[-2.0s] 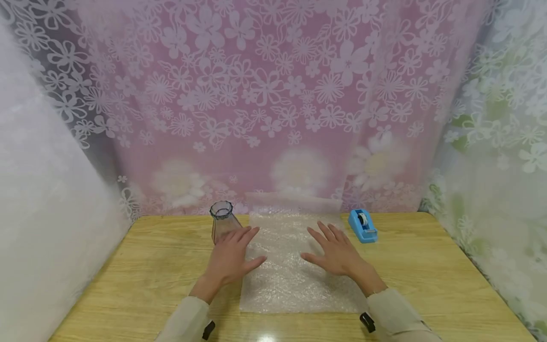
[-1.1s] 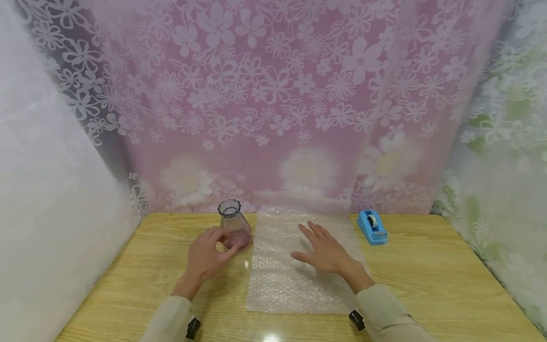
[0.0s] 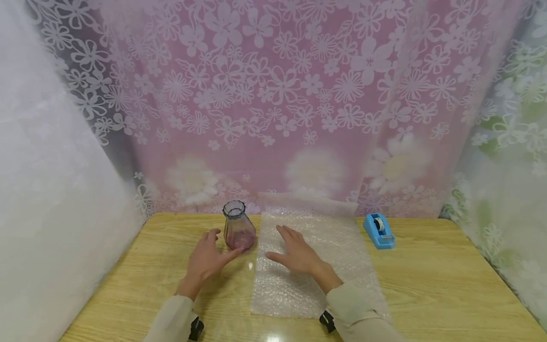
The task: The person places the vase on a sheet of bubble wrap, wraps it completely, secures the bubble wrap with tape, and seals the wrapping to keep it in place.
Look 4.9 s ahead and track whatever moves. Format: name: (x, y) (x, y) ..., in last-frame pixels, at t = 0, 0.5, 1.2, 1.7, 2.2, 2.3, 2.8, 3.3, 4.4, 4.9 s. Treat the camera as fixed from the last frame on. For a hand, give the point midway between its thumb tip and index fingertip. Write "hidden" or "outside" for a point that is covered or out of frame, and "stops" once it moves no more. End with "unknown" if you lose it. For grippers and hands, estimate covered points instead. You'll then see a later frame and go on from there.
pink and blue glass vase: (238, 226) (238, 226) (238, 226) (238, 225) (238, 225) (240, 225) (239, 221) (260, 214) (298, 225) (313, 237)
left hand: (237, 239) (239, 236) (244, 234) (243, 233) (246, 234) (246, 234) (245, 231) (263, 224) (295, 233) (304, 242)

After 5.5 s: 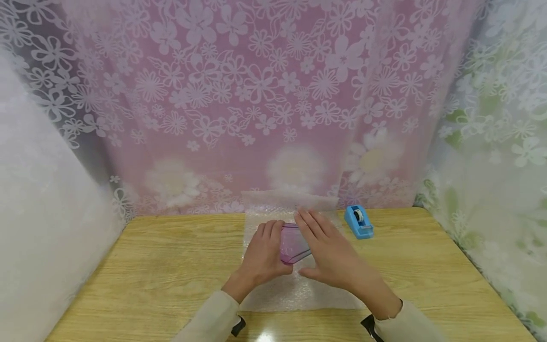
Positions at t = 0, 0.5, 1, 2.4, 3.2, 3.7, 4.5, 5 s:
pink and blue glass vase: (300, 241) (304, 244) (308, 246) (308, 266) (308, 282) stops
left hand: (293, 242) (295, 245) (297, 247) (294, 267) (298, 282) (296, 282) stops
right hand: (303, 244) (303, 244) (301, 245) (305, 267) (303, 281) (302, 282) (301, 281) (299, 278)

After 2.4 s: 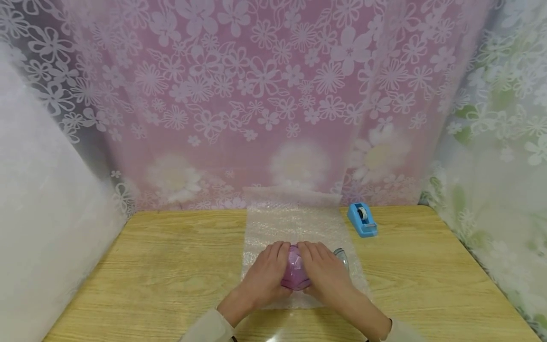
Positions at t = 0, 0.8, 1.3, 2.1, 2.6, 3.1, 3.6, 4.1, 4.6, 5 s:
pink and blue glass vase: (310, 265) (310, 281) (310, 280) (310, 280) (309, 277) (310, 277) (310, 277) (311, 276) (309, 273) (309, 270)
left hand: (296, 266) (300, 281) (298, 281) (295, 280) (294, 280) (295, 280) (297, 280) (303, 278) (299, 274) (299, 271)
right hand: (307, 266) (306, 281) (304, 281) (303, 280) (301, 277) (308, 276) (310, 277) (312, 275) (308, 274) (303, 271)

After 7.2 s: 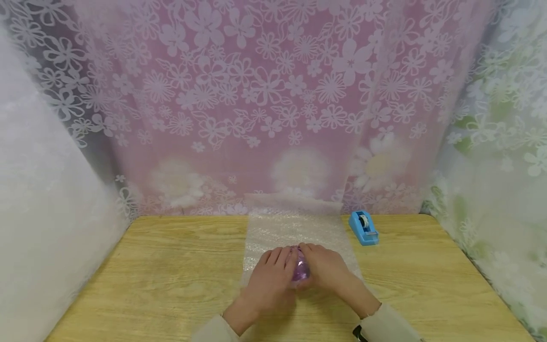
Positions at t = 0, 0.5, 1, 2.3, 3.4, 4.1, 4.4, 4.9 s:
pink and blue glass vase: (309, 265) (308, 262) (306, 259) (305, 256) (302, 259) (304, 256) stops
left hand: (301, 271) (298, 258) (293, 251) (295, 260) (298, 261) (296, 256) stops
right hand: (302, 267) (301, 262) (299, 259) (301, 253) (301, 256) (303, 249) (302, 266) (302, 264)

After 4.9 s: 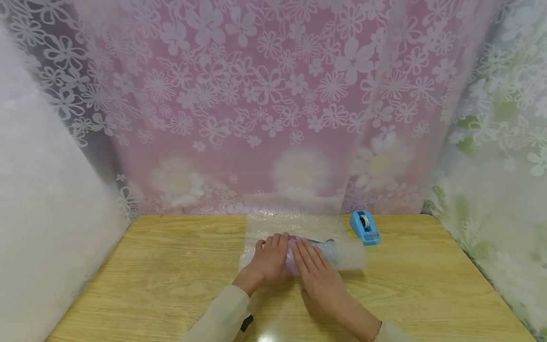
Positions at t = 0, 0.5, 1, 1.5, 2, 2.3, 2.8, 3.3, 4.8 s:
pink and blue glass vase: (306, 255) (306, 255) (306, 252) (305, 254) (307, 262) (307, 269) (309, 276) (309, 279) (307, 274)
clear bubble wrap sheet: (300, 246) (300, 246) (300, 245) (299, 246) (300, 250) (301, 256) (302, 262) stops
left hand: (296, 253) (298, 253) (298, 253) (298, 252) (298, 262) (297, 270) (298, 278) (298, 283) (297, 274)
right hand: (304, 264) (308, 247) (307, 243) (307, 246) (305, 261) (304, 268) (306, 276) stops

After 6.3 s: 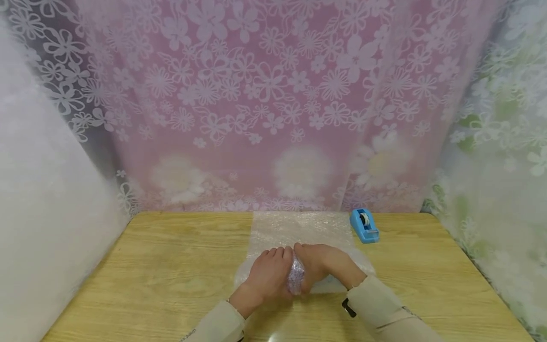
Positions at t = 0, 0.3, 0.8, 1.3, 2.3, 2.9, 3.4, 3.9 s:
right hand: (304, 277) (304, 275) (304, 276) (301, 273) (303, 266) (304, 266) (306, 272) (301, 271)

